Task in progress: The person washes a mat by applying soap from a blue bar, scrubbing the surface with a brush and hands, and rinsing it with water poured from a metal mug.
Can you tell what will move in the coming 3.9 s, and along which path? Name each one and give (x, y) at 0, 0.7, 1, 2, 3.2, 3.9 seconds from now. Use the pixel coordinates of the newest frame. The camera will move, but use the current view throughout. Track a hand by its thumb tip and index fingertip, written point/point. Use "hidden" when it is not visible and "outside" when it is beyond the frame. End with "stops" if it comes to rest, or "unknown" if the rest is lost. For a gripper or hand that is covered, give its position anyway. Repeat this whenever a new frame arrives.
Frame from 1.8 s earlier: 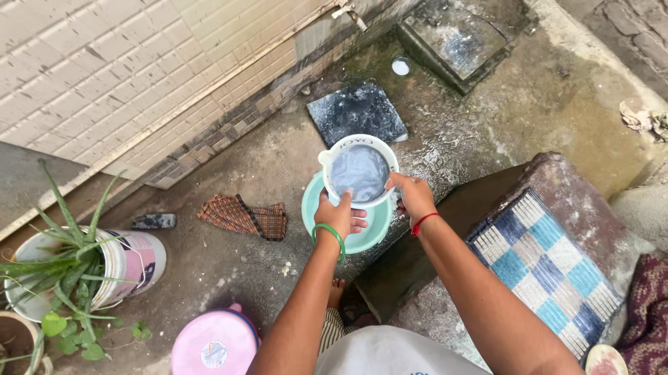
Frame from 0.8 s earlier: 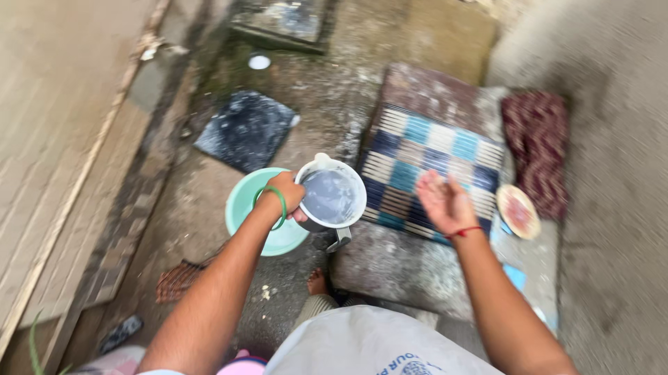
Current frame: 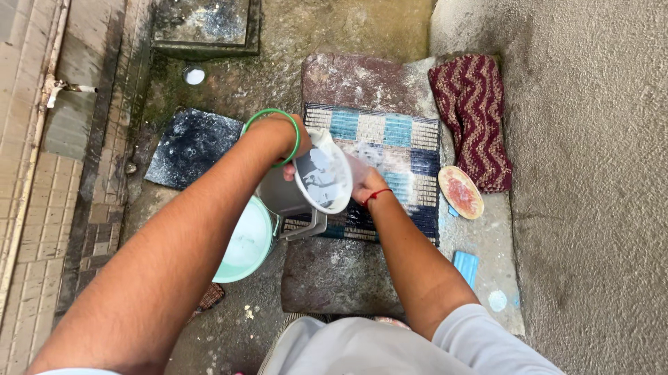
grey mug with white rim: (309, 180) (340, 198) (313, 191) (189, 233) (233, 257) (214, 256)
left hand: (299, 145)/(294, 167) (347, 141)/(343, 150) (367, 144)/(361, 145) (164, 248)/(168, 248) (245, 253)/(231, 248) (206, 275)/(197, 264)
right hand: (350, 157)/(337, 159) (369, 164)/(358, 165) (363, 173)/(358, 171) (321, 176)/(308, 158) (223, 195)/(224, 189) (220, 178)/(221, 169)

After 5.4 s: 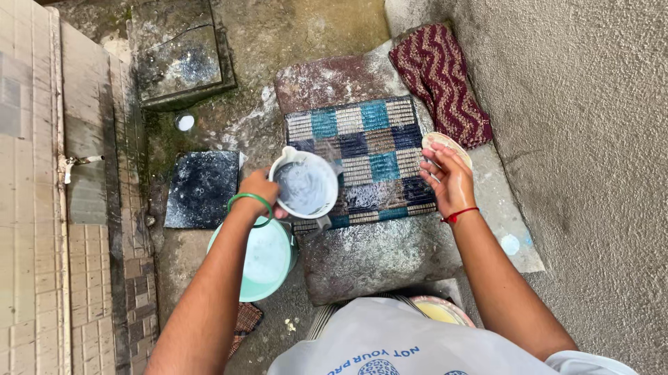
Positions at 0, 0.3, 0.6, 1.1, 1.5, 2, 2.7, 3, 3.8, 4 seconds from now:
grey mug with white rim: (305, 185) (339, 182) (367, 195) (337, 204) (289, 199) (279, 186) (287, 136) (287, 109) (299, 150) (255, 195)
left hand: (274, 188)/(278, 173) (308, 179)/(316, 166) (338, 186)/(344, 178) (309, 196)/(309, 198) (262, 193)/(263, 198) (254, 198)/(251, 179) (289, 119)/(287, 117) (308, 123)/(305, 97) (281, 182)/(276, 175) (251, 225)/(242, 225)
right hand: (441, 154)/(435, 146) (456, 150)/(449, 140) (474, 158)/(468, 148) (467, 160)/(462, 151) (453, 144)/(447, 134) (454, 144)/(447, 135) (468, 149)/(463, 139) (468, 151)/(463, 141) (468, 156)/(461, 146) (461, 158)/(454, 148)

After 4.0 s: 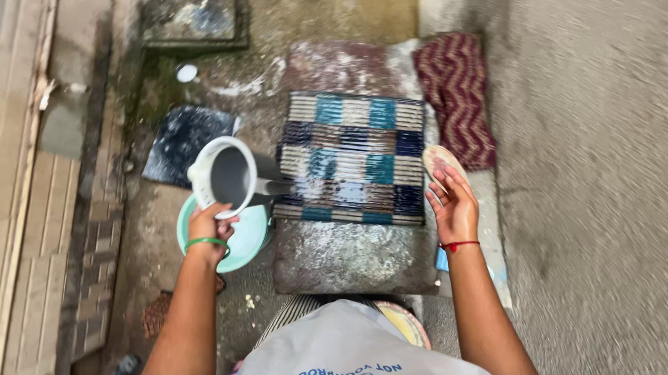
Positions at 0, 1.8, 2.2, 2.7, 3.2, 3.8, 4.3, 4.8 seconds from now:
grey mug with white rim: (232, 177) (217, 235) (256, 231) (469, 227) (510, 238) (534, 256) stops
left hand: (226, 205)/(217, 203) (204, 243)/(199, 237) (233, 243)/(232, 226) (443, 236)/(445, 209) (489, 234)/(492, 213) (371, 190)/(362, 172) (342, 183)/(334, 161) (335, 185)/(327, 165)
right hand: (452, 180)/(447, 168) (393, 155)/(395, 149) (500, 216)/(504, 208) (614, 353)/(617, 336) (598, 368)/(600, 352) (437, 219)/(437, 209) (381, 144)/(403, 130) (371, 138)/(385, 120)

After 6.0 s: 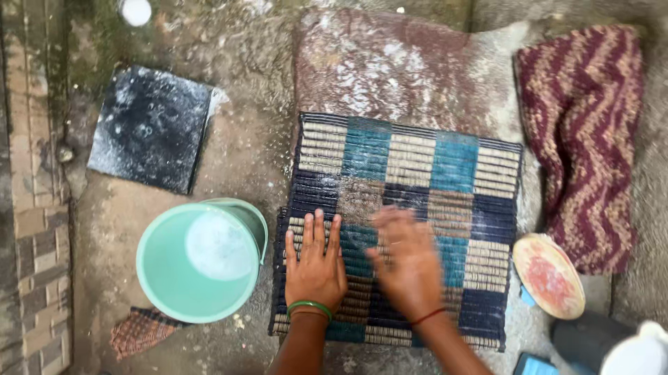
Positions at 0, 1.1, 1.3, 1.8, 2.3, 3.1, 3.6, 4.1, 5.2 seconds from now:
left hand: (339, 251)/(335, 215) (355, 242)/(347, 208) (370, 208)/(368, 173) (366, 206)/(364, 168) (366, 204)/(364, 166) (365, 204)/(364, 166) (363, 205)/(363, 166) (360, 204)/(359, 165) (308, 340)/(309, 304)
right hand: (371, 240)/(391, 199) (423, 258)/(451, 231) (398, 247)/(422, 217) (387, 240)/(411, 210) (391, 261)/(406, 228) (388, 245)/(405, 214) (398, 251)/(411, 219) (412, 242)/(427, 209) (408, 354)/(407, 324)

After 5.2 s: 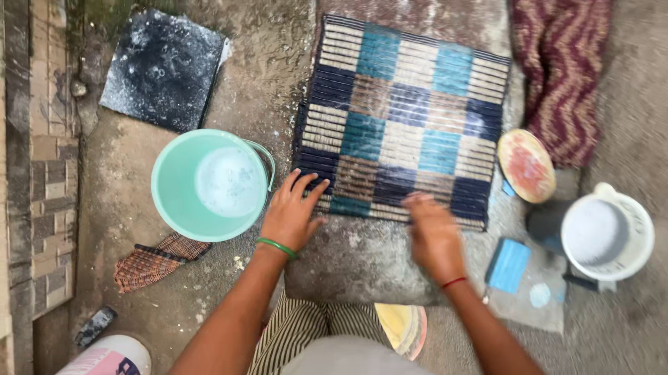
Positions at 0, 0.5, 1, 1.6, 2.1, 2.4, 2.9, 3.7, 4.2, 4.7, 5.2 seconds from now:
checkered woven mat: (402, 123) (410, 124) (412, 138) (408, 87) stops
blue soap bar: (508, 265) (508, 265) (508, 265) (508, 265) (508, 265) (508, 265) (508, 265) (503, 260) (425, 166) (430, 145) (370, 86)
left hand: (321, 215)/(323, 180) (322, 183)/(316, 174) (323, 70)/(322, 42) (353, 92)/(341, 59) (354, 90)/(345, 58) (354, 88)/(344, 56) (350, 87)/(343, 55) (353, 82)/(344, 49) (354, 88)/(345, 56) stops
right hand: (407, 229)/(408, 199) (480, 209)/(484, 198) (523, 105)/(527, 92) (430, 88)/(457, 64) (422, 59)/(444, 39) (398, 95)/(410, 73) (435, 173)/(438, 157) (491, 256)/(524, 256) (424, 173)/(451, 147) (427, 145)/(451, 124) (380, 86)/(403, 56)

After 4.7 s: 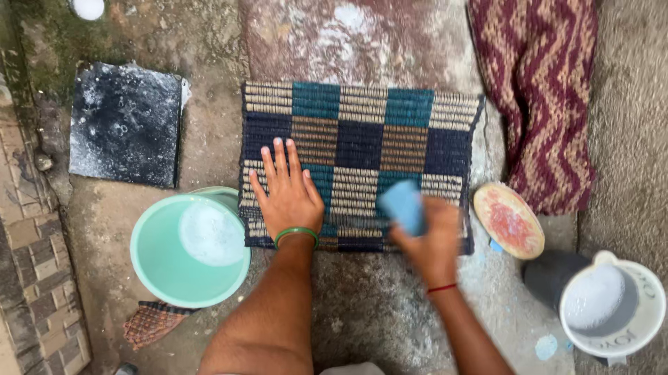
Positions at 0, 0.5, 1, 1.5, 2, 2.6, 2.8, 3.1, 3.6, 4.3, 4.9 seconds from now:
blue soap bar: (403, 207) (328, 152) (392, 161) (483, 306) (491, 306) (491, 306) (491, 306) (491, 306) (491, 306) hidden hidden
right hand: (395, 223)/(418, 196) (333, 163)/(352, 129) (379, 172)/(405, 149) (468, 310)/(503, 297) (409, 196)/(456, 173) (372, 126)/(400, 94) (343, 160)/(357, 126) (343, 127)/(364, 96) (304, 126)/(314, 95) (378, 127)/(391, 95) (338, 181)/(338, 148)

